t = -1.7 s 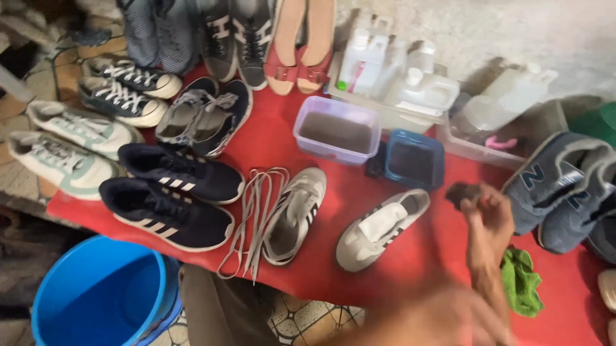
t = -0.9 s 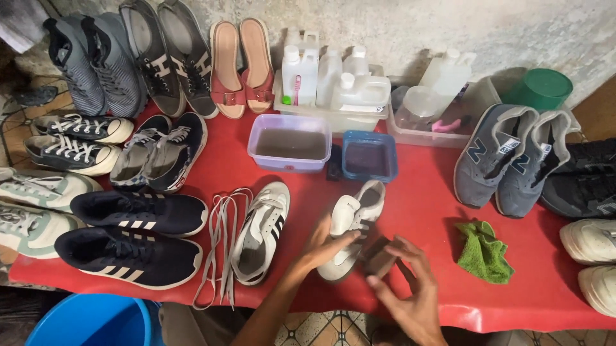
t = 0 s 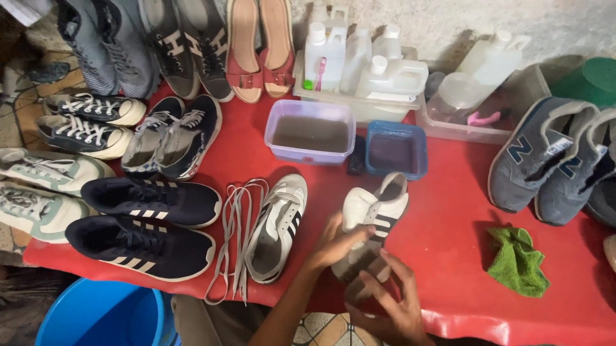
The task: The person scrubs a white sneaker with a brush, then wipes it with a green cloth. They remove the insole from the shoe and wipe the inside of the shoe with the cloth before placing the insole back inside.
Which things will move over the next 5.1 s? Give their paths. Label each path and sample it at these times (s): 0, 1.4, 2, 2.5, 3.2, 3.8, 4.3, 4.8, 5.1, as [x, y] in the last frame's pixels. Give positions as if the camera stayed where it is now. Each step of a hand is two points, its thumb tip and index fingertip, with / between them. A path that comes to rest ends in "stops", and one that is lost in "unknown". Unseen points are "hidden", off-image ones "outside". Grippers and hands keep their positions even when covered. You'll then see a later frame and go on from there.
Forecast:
dark scrubbing brush: [367, 279] [368, 276] [374, 272] [366, 276] [388, 253] [390, 246] [384, 252] [365, 261] [373, 256]
right hand: [363, 284]/[379, 264] [374, 276]/[376, 266] [361, 292]/[373, 264] [373, 279]/[380, 257] [360, 278]/[373, 257] [366, 267]/[380, 252] [356, 278]/[368, 255] [344, 280]/[355, 258] [346, 279]/[357, 255]

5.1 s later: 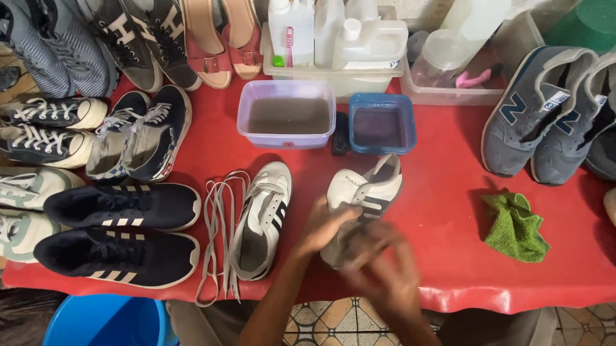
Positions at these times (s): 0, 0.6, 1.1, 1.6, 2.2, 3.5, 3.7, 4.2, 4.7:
dark scrubbing brush: [362, 246] [376, 235] [371, 236] [363, 254] [376, 242] [352, 255] [375, 241] [376, 240] [361, 255]
right hand: [336, 272]/[345, 247] [354, 256]/[365, 241] [357, 257]/[364, 233] [341, 275]/[351, 250] [354, 263]/[355, 251] [362, 270]/[369, 240] [361, 263]/[368, 234] [348, 273]/[360, 247] [347, 279]/[358, 255]

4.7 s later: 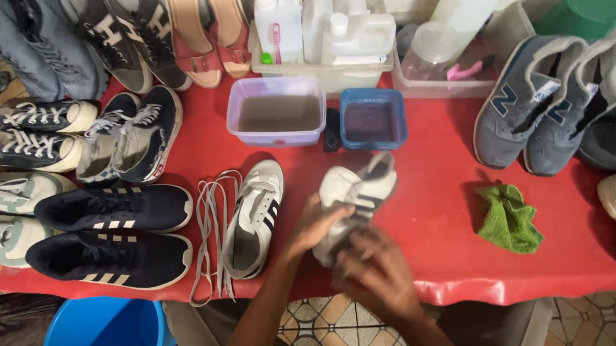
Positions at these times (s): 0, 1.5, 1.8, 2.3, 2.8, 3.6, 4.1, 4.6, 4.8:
dark scrubbing brush: [351, 252] [368, 236] [369, 239] [363, 252] [347, 262] [357, 246] [370, 239] [348, 252] [344, 262]
right hand: [338, 276]/[348, 252] [347, 259]/[344, 254] [338, 274]/[349, 258] [342, 279]/[351, 259] [352, 266]/[352, 244] [348, 260]/[357, 244] [342, 264]/[354, 245] [329, 288]/[329, 264] [353, 267]/[347, 268]

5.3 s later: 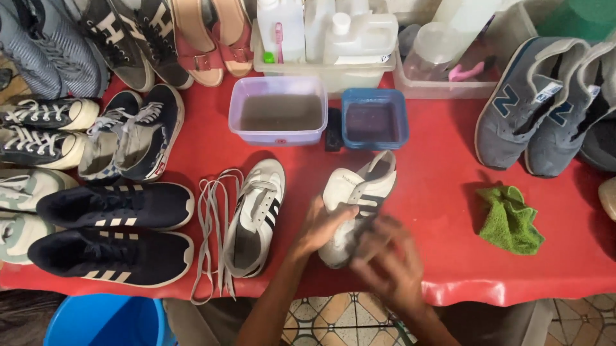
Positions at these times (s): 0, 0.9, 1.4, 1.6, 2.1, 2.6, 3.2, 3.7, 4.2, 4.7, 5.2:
dark scrubbing brush: [371, 239] [352, 253] [359, 247] [369, 240] [354, 252] [347, 256] [344, 263] [361, 246] [374, 247] [348, 261] [364, 261]
right hand: [357, 260]/[370, 236] [347, 270]/[351, 271] [349, 264]/[361, 239] [344, 269]/[350, 252] [331, 286]/[340, 259] [356, 264]/[348, 262] [334, 279]/[340, 262] [349, 267]/[364, 247] [346, 272]/[357, 256] [335, 300]/[341, 279] [355, 276]/[369, 259]

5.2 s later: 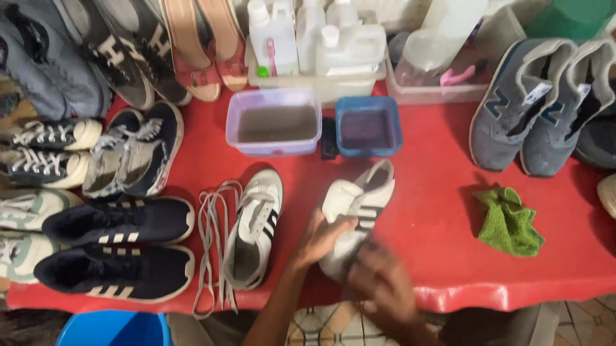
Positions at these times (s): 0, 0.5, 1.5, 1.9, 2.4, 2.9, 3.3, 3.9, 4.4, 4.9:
dark scrubbing brush: [361, 265] [373, 247] [348, 266] [375, 250] [363, 259] [356, 264] [369, 255] [370, 250] [353, 255] [345, 265]
left hand: [356, 217]/[341, 232] [355, 219]/[357, 221] [358, 220]/[341, 232] [354, 220]/[352, 225] [356, 222]/[356, 226] [358, 222]/[359, 220] [357, 217]/[360, 219] [357, 217]/[358, 223] [362, 221]/[362, 220] [361, 219]/[363, 221]
right hand: [353, 281]/[366, 264] [353, 276]/[368, 254] [337, 307]/[342, 284] [354, 279]/[366, 262] [344, 299]/[350, 275] [342, 295]/[346, 271] [345, 287]/[356, 268] [349, 278]/[359, 255] [338, 300]/[339, 275] [337, 286]/[338, 270]

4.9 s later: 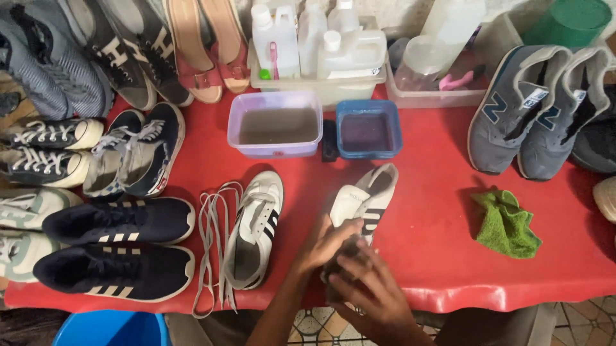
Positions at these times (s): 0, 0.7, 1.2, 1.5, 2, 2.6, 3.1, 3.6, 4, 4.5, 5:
dark scrubbing brush: [345, 263] [368, 250] [356, 264] [370, 255] [349, 268] [355, 264] [357, 268] [359, 264] [355, 265] [353, 268] [372, 246]
right hand: [337, 284]/[338, 268] [344, 285]/[353, 271] [348, 310]/[345, 270] [346, 287]/[350, 271] [336, 302]/[339, 275] [337, 298]/[342, 275] [345, 285]/[344, 266] [353, 271]/[357, 256] [337, 293]/[334, 276] [353, 285]/[345, 270] [363, 265]/[371, 245]

